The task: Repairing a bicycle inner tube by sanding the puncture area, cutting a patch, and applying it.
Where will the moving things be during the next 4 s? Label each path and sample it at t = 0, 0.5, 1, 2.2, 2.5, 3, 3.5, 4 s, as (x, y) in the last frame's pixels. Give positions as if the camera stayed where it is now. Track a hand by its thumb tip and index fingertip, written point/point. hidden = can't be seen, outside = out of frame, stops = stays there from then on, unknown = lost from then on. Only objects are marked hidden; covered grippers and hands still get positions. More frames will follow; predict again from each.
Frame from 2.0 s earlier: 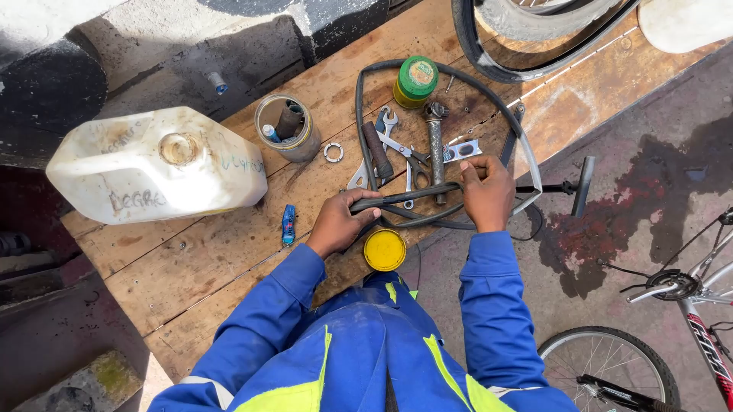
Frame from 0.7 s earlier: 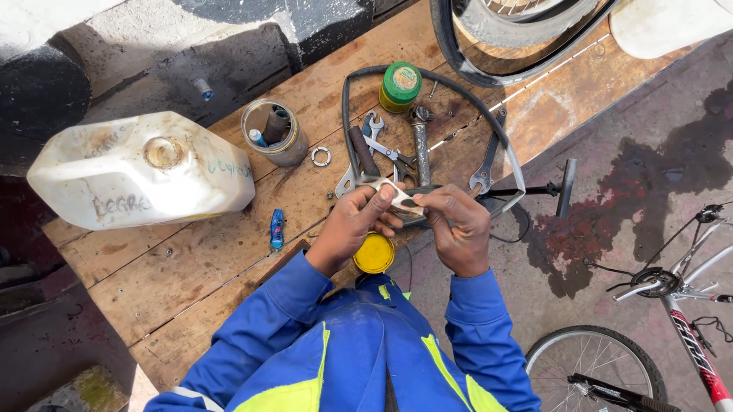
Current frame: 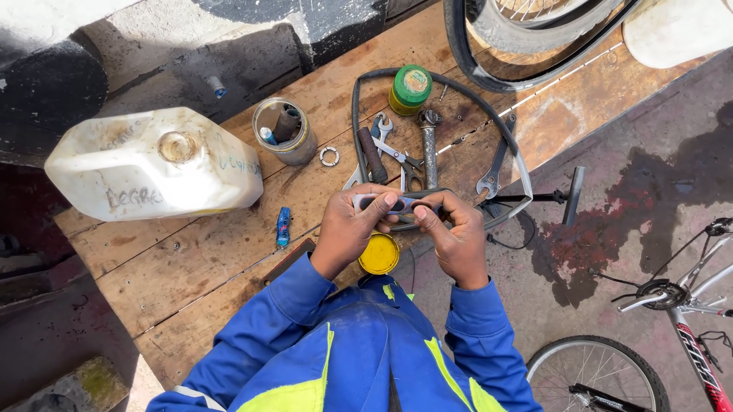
sheet of tube repair patches: (392, 205) (380, 195) (349, 195) (368, 173) (364, 177) (360, 184) stops
black-handled scissors: (404, 160) (404, 160) (391, 139) (369, 207) (371, 204) (381, 199) (377, 198) (378, 205)
left hand: (394, 196)/(399, 190) (380, 194)/(383, 192) (347, 192)/(351, 184) (371, 173)/(379, 181) (372, 171)/(378, 183) (384, 185)/(385, 175) (376, 179)/(378, 181) (380, 182)/(380, 192)
right hand: (418, 203)/(414, 207) (431, 161)/(421, 169) (400, 155)/(408, 149) (381, 225)/(371, 217) (386, 214)/(366, 219) (382, 207)/(387, 192) (412, 203)/(393, 198) (386, 237)/(376, 210)

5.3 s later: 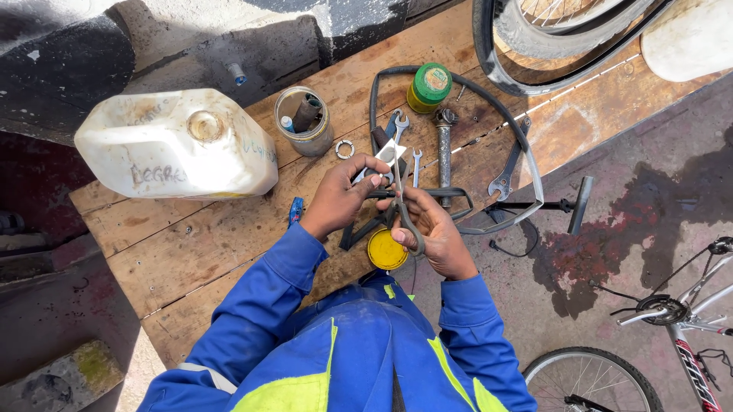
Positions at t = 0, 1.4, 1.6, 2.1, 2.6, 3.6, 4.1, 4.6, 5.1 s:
sheet of tube repair patches: (380, 161) (393, 173) (387, 174) (394, 177) (395, 175) (385, 179) (386, 181) (396, 185) (396, 188)
left hand: (378, 175)/(389, 165) (380, 168)/(384, 159) (380, 169)/(384, 160) (381, 170)/(382, 162) (380, 169)/(382, 161) (385, 173)/(383, 183) (384, 176)/(383, 185) (387, 186)/(388, 193) (389, 190)/(390, 199)
right hand: (391, 233)/(394, 185) (385, 236)/(390, 195) (385, 237)/(389, 195) (387, 237)/(388, 197) (388, 234)/(389, 196) (394, 232)/(390, 195) (394, 229)/(389, 190) (399, 230)/(393, 196) (398, 234)/(387, 201)

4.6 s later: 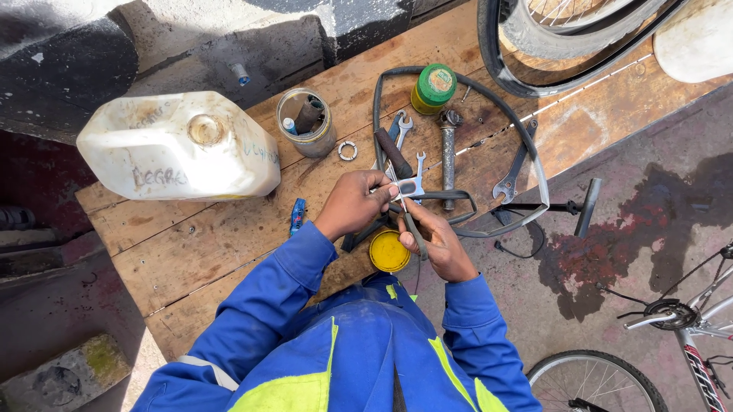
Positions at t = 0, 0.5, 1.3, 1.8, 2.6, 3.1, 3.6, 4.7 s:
sheet of tube repair patches: (400, 189) (400, 192) (397, 177) (408, 174) (429, 200) (401, 154) (387, 158) (395, 189)
black-handled scissors: (405, 211) (406, 213) (407, 219) (438, 193) (469, 166) (422, 203) (413, 208) (399, 217)
left hand: (391, 190)/(391, 197) (392, 194)/(393, 202) (384, 181)/(389, 188) (403, 181)/(401, 185) (410, 188)/(413, 189) (382, 158)/(385, 152) (374, 158)/(378, 153) (384, 189)/(380, 191)
right hand: (401, 234)/(396, 199) (400, 239)/(391, 204) (409, 249)/(392, 210) (417, 213)/(419, 186) (449, 191)/(456, 153) (414, 228)/(421, 189) (404, 241)/(406, 199) (400, 253)/(391, 207)

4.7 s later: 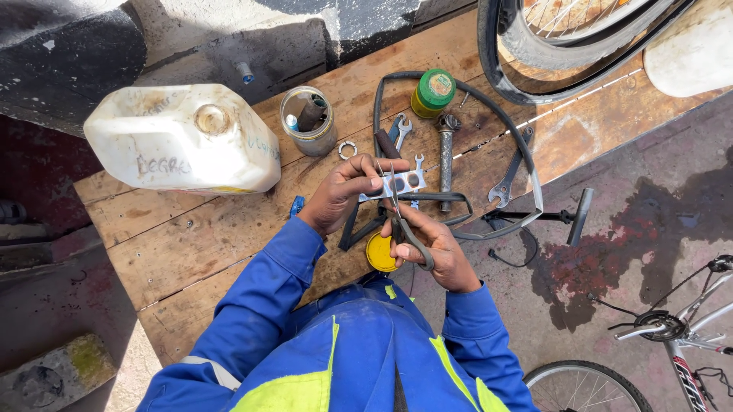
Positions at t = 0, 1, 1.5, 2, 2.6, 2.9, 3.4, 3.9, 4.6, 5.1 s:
sheet of tube repair patches: (393, 184) (384, 169) (390, 175) (390, 175) (386, 178) (386, 180) (383, 186) (381, 186) (380, 186) (386, 190)
black-handled scissors: (396, 213) (403, 204) (408, 198) (411, 196) (412, 197) (413, 198) (414, 200) (409, 200) (413, 204) (419, 200)
left hand: (383, 184)/(379, 186) (377, 167)/(380, 172) (393, 166)/(393, 164) (394, 162)/(396, 161) (391, 160)/(393, 153) (394, 164)/(397, 155) (397, 170)/(398, 165) (394, 170)/(394, 166) (394, 172)/(395, 167) (400, 175)/(401, 171)
right hand: (396, 248)/(388, 204) (413, 247)/(390, 195) (410, 234)/(396, 189) (417, 233)/(398, 188) (420, 233)/(399, 187) (423, 232)/(402, 189) (426, 233)/(401, 191) (425, 232)/(396, 197) (430, 234)/(397, 203) (436, 225)/(400, 194)

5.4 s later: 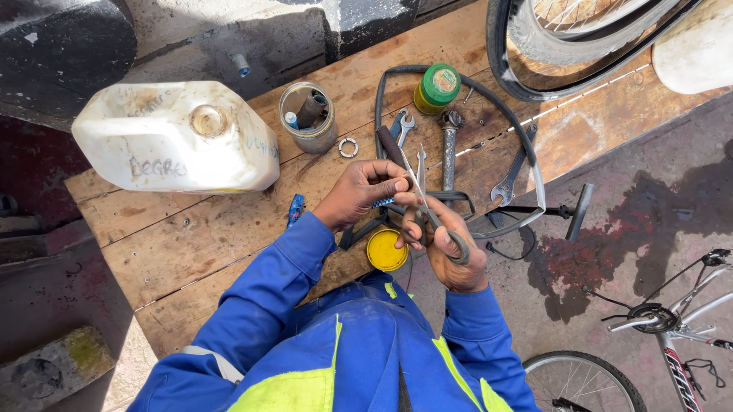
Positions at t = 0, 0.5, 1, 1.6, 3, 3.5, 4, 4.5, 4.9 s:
sheet of tube repair patches: (389, 197) (391, 200) (388, 190) (382, 190) (395, 206) (387, 200) (394, 206) (388, 215) (388, 215)
left hand: (407, 181)/(407, 176) (412, 187)/(413, 183) (400, 173)/(403, 172) (400, 176)/(401, 174) (412, 191)/(412, 189) (406, 187)/(406, 184) (411, 193)/(412, 189) (412, 201)/(413, 197) (412, 203)/(412, 199)
right hand: (445, 231)/(400, 194) (446, 236)/(397, 211) (444, 242)/(390, 208) (451, 241)/(392, 218) (455, 243)/(395, 216) (450, 240)/(397, 220) (451, 236)/(395, 216) stops

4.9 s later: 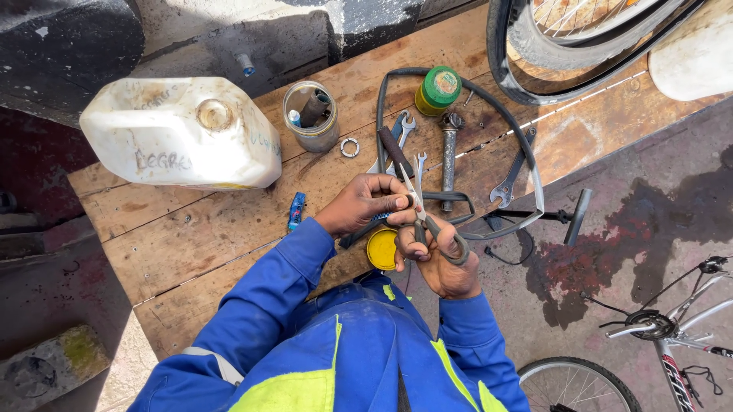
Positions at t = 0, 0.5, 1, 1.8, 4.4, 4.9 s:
sheet of tube repair patches: (387, 213) (390, 211) (389, 211) (378, 183) (374, 146) (393, 148)
black-handled scissors: (420, 213) (420, 209) (418, 212) (444, 191) (415, 135) (415, 135)
left hand: (411, 201)/(412, 197) (411, 201)/(413, 196) (405, 202)/(407, 198) (388, 172)/(388, 167) (368, 150)/(361, 133) (384, 143)/(383, 137)
right hand: (454, 229)/(393, 218) (462, 222)/(394, 217) (447, 228)/(394, 222) (415, 213)/(430, 180) unknown

